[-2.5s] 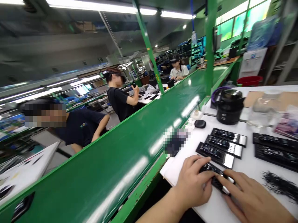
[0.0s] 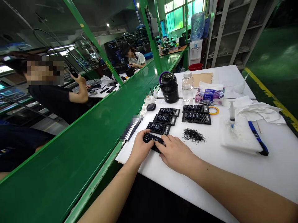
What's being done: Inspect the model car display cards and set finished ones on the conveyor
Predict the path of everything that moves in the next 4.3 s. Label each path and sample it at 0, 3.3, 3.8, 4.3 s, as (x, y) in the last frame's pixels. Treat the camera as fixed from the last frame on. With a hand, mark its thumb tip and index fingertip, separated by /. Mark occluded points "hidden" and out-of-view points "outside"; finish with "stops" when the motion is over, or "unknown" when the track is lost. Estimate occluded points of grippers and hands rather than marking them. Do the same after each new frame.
black model car display card: (154, 141) outside outside hidden

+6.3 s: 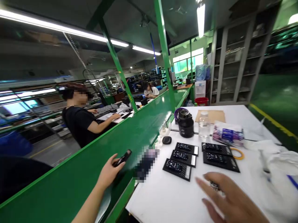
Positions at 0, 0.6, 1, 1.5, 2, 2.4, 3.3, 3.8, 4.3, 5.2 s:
black model car display card: (123, 159) (237, 158) (230, 160) (222, 160) (216, 157) (215, 157) (214, 157) (215, 158) (219, 157) (180, 184)
clear plastic glue syringe: (264, 164) (270, 158) (272, 156) (264, 141) (248, 145) (249, 147) (247, 149) (246, 148) outside hidden
left hand: (126, 162)/(121, 154) (224, 159)/(217, 143) (223, 171)/(217, 145) (224, 173)/(215, 145) (222, 172)/(213, 144) (222, 172)/(214, 146) (222, 172)/(216, 148) (221, 171)/(213, 145) (215, 168)/(204, 135) (180, 192)/(170, 157)
right hand: (228, 192)/(217, 179) (257, 158)/(258, 150) (269, 156)/(269, 153) (289, 116)/(265, 152) (250, 125)/(254, 159) (262, 128)/(252, 160) (259, 130)/(251, 160) (257, 129)/(250, 159) outside (253, 189)/(255, 183)

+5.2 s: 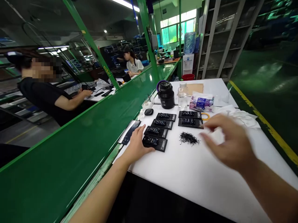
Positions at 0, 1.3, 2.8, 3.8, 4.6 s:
black model car display card: (154, 143) (148, 141) stops
left hand: (154, 148)/(146, 125) (171, 122)/(174, 125) (182, 127)/(182, 125) (179, 125)/(181, 127) (178, 121)/(179, 124)
right hand: (200, 132)/(201, 128) (183, 144)/(182, 151) (182, 122)/(182, 128) unknown

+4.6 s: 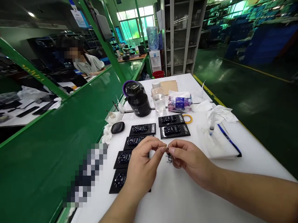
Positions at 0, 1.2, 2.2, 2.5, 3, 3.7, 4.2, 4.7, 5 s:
black model car display card: (122, 181) (122, 181) (122, 181) (122, 181) (122, 181) (115, 200) (111, 205) (112, 204) (113, 203)
left hand: (163, 146)/(166, 150) (164, 156)/(164, 159) (165, 157)/(166, 156) (164, 157)/(169, 157) (47, 171)/(66, 166) (78, 215)/(85, 216) (99, 214)/(102, 215) (103, 210)/(106, 209) (104, 207)/(105, 208)
right hand: (167, 149)/(170, 156) (168, 154)/(171, 163) (166, 152)/(174, 160) (167, 152)/(175, 163) (156, 197)/(147, 175) outside/(127, 201) outside/(120, 202) outside/(113, 205) outside/(112, 206)

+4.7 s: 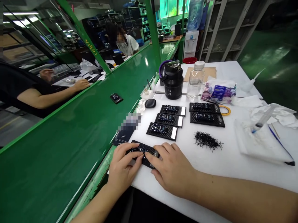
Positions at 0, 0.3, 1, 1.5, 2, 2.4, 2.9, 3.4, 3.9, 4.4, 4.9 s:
left hand: (140, 154)/(143, 154) (140, 153)/(141, 154) (140, 152)/(139, 150) (138, 156)/(136, 152) (137, 158)/(136, 151) (137, 155)/(135, 145) (139, 152)/(136, 143) (140, 152)/(135, 141) (139, 151)/(137, 140) (140, 152)/(138, 140) (140, 153)/(138, 142)

